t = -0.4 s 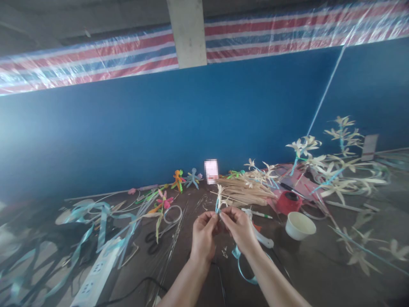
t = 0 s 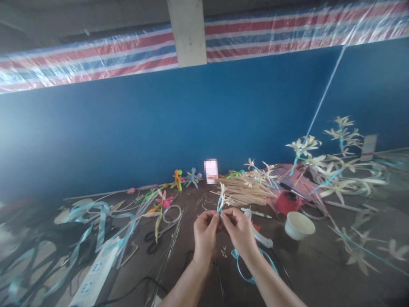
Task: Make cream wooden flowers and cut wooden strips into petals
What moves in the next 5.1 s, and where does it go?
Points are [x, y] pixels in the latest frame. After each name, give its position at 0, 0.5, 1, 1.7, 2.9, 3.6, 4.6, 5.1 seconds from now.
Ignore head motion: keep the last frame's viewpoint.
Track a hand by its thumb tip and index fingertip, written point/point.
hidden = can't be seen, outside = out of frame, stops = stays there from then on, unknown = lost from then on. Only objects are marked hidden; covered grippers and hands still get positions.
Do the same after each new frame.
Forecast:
cream wooden flower sprig: [221, 201] [233, 203] [236, 204] [213, 220] [211, 204] [222, 189] [220, 187] [219, 186]
long light blue ribbon: [240, 266] [241, 271] [241, 274] [244, 273] [229, 253] [227, 248] [226, 253] [226, 252]
left hand: [218, 215]/[218, 216] [222, 216]/[226, 217] [221, 216]/[228, 214] [211, 228]/[215, 237] [203, 217]/[198, 206] [218, 203]/[219, 196] [218, 199]/[219, 195] [218, 199]/[219, 193]
right hand: [222, 215]/[222, 217] [230, 223]/[226, 220] [233, 228]/[225, 216] [235, 223]/[222, 219] unknown

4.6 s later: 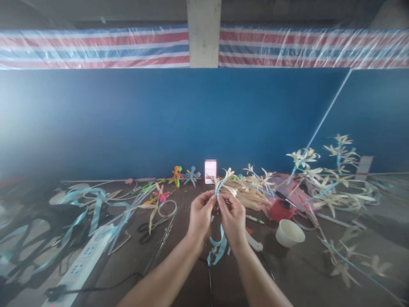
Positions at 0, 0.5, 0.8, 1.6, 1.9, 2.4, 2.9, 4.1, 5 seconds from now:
cream wooden flower sprig: [220, 185] [219, 184] [218, 183] [219, 181] [218, 179] [211, 183] [210, 185] [209, 190] [209, 190]
long light blue ribbon: [220, 247] [220, 246] [220, 245] [221, 241] [222, 240] [222, 239] [223, 242] [225, 245] [225, 248]
left hand: [218, 196]/[218, 193] [218, 196]/[218, 191] [218, 194]/[218, 191] [218, 196]/[220, 189] [214, 189]/[220, 187] [212, 194]/[214, 194] [210, 196]/[213, 195] [211, 201]/[209, 201] [211, 202]/[209, 202]
right hand: [219, 199]/[217, 196] [220, 199]/[216, 194] [219, 199]/[216, 194] [220, 193]/[222, 196] [220, 190]/[222, 195] [218, 194]/[221, 199] [217, 196]/[216, 198] [217, 200]/[215, 203] [216, 209]/[214, 207]

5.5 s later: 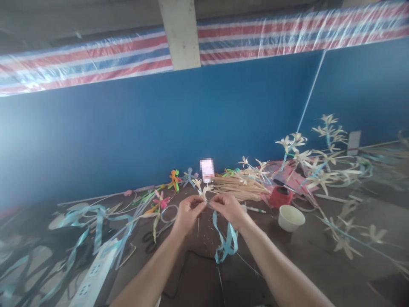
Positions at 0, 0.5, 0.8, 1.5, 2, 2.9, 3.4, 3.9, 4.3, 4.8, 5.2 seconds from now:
long light blue ribbon: [228, 242] [227, 242] [227, 243] [223, 249] [227, 243] [226, 243] [225, 247] [228, 245] [228, 245] [223, 250] [225, 248]

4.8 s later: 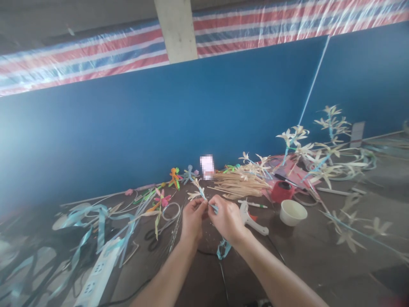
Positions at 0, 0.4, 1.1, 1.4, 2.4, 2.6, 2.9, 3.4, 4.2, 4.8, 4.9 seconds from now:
cream wooden flower sprig: [200, 193] [201, 192] [200, 190] [199, 191] [205, 190] [206, 190] [208, 190] [207, 190] [206, 190] [201, 187] [200, 187]
long light blue ribbon: [224, 247] [226, 245] [225, 247] [224, 249] [228, 241] [226, 244] [225, 245] [225, 244] [224, 246] [225, 239] [224, 239]
right hand: [212, 205]/[212, 207] [213, 204]/[212, 205] [214, 204]/[211, 202] [213, 204]/[211, 203] [216, 202]/[214, 198] [214, 199]/[212, 195] [213, 198]/[211, 197] [213, 201]/[209, 199] [212, 203]/[204, 200] [213, 197]/[209, 194] [210, 197]/[208, 196]

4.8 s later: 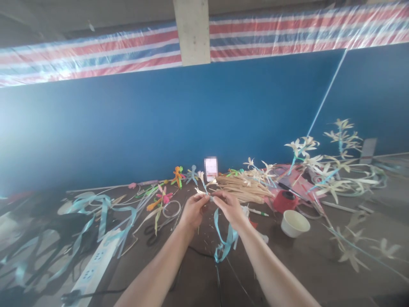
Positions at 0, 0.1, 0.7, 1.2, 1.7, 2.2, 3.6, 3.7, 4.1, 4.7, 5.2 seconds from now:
cream wooden flower sprig: [205, 188] [205, 187] [204, 188] [204, 192] [204, 192] [204, 192] [177, 186] [185, 188] [200, 199] [199, 204] [202, 209]
long light blue ribbon: [225, 241] [225, 241] [225, 240] [225, 240] [226, 239] [225, 238] [244, 230] [231, 240] [230, 254] [234, 252] [236, 253]
left hand: [209, 197]/[209, 196] [209, 197]/[209, 196] [208, 199]/[208, 199] [209, 201]/[209, 202] [210, 201]/[209, 202] [209, 201]/[209, 202] [184, 193]/[182, 194] [193, 196]/[191, 196] [206, 209]/[205, 211] [204, 214]/[204, 215] [207, 217]/[206, 217]
right hand: [216, 198]/[213, 195] [213, 198]/[211, 197] [212, 199]/[209, 201] [213, 202]/[211, 203] [214, 203]/[213, 203] [214, 203]/[211, 204] [303, 267]/[291, 249] [268, 256]/[257, 242] [209, 212]/[206, 206] [210, 215]/[209, 216] [213, 219]/[210, 219]

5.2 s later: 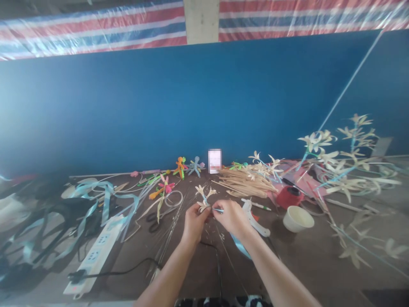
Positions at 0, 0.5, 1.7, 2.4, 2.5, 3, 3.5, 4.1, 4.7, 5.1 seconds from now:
cream wooden flower sprig: [205, 200] [204, 199] [208, 196] stops
long light blue ribbon: [239, 245] [217, 212] [237, 236] [240, 241] [242, 247] [238, 237] [238, 238] [240, 244] [238, 239] [239, 240]
left hand: [211, 209]/[210, 208] [209, 209]/[208, 208] [212, 207]/[211, 207] [213, 205]/[211, 205] [213, 203]/[211, 204] [217, 204]/[214, 202] [216, 203]/[215, 203] [217, 205]/[215, 203] [216, 206]/[219, 203] [216, 206]/[217, 207]

